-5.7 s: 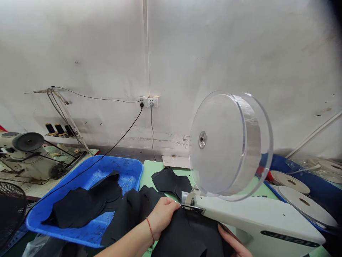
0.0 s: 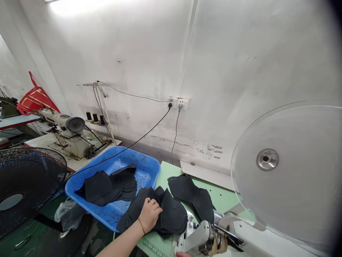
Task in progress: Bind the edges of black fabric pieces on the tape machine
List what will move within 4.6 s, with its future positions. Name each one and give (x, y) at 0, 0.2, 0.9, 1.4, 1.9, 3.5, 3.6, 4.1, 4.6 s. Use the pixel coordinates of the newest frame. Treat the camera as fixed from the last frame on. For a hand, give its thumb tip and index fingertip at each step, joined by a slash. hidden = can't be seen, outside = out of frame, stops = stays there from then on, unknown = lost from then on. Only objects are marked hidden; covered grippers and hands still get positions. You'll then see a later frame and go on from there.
black fabric piece: (170, 213) (173, 215) outside outside outside outside outside outside outside
left hand: (158, 212)/(163, 213) (160, 225)/(165, 229) outside outside outside outside outside outside (216, 233)/(200, 240)

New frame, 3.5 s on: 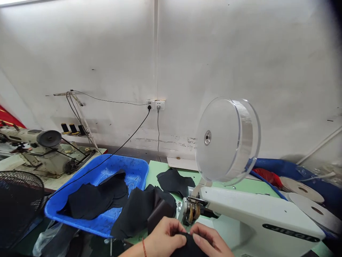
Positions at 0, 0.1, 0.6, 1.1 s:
black fabric piece: (189, 247) (190, 251) (193, 242) (194, 228)
left hand: (186, 242)/(185, 237) (187, 245)/(187, 241) (192, 234)/(188, 230) (188, 200)/(179, 211)

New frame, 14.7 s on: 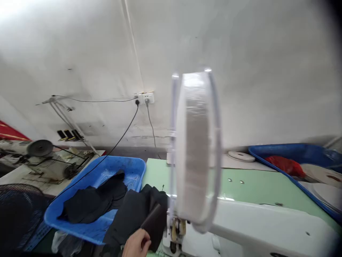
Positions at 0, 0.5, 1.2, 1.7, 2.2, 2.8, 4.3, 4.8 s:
black fabric piece: (153, 225) (140, 242) outside outside outside outside outside (172, 254)
left hand: (149, 238)/(149, 242) (137, 239)/(139, 234) outside/(129, 245) outside outside outside (163, 255)/(164, 255) (168, 217)/(159, 225)

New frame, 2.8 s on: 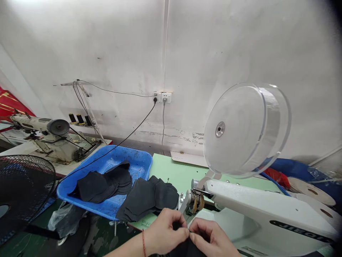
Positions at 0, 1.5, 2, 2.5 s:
black fabric piece: (186, 246) (202, 231) (199, 219) (199, 217)
left hand: (185, 235)/(185, 234) (190, 220)/(189, 221) (194, 193)/(184, 200) (193, 190)/(185, 195)

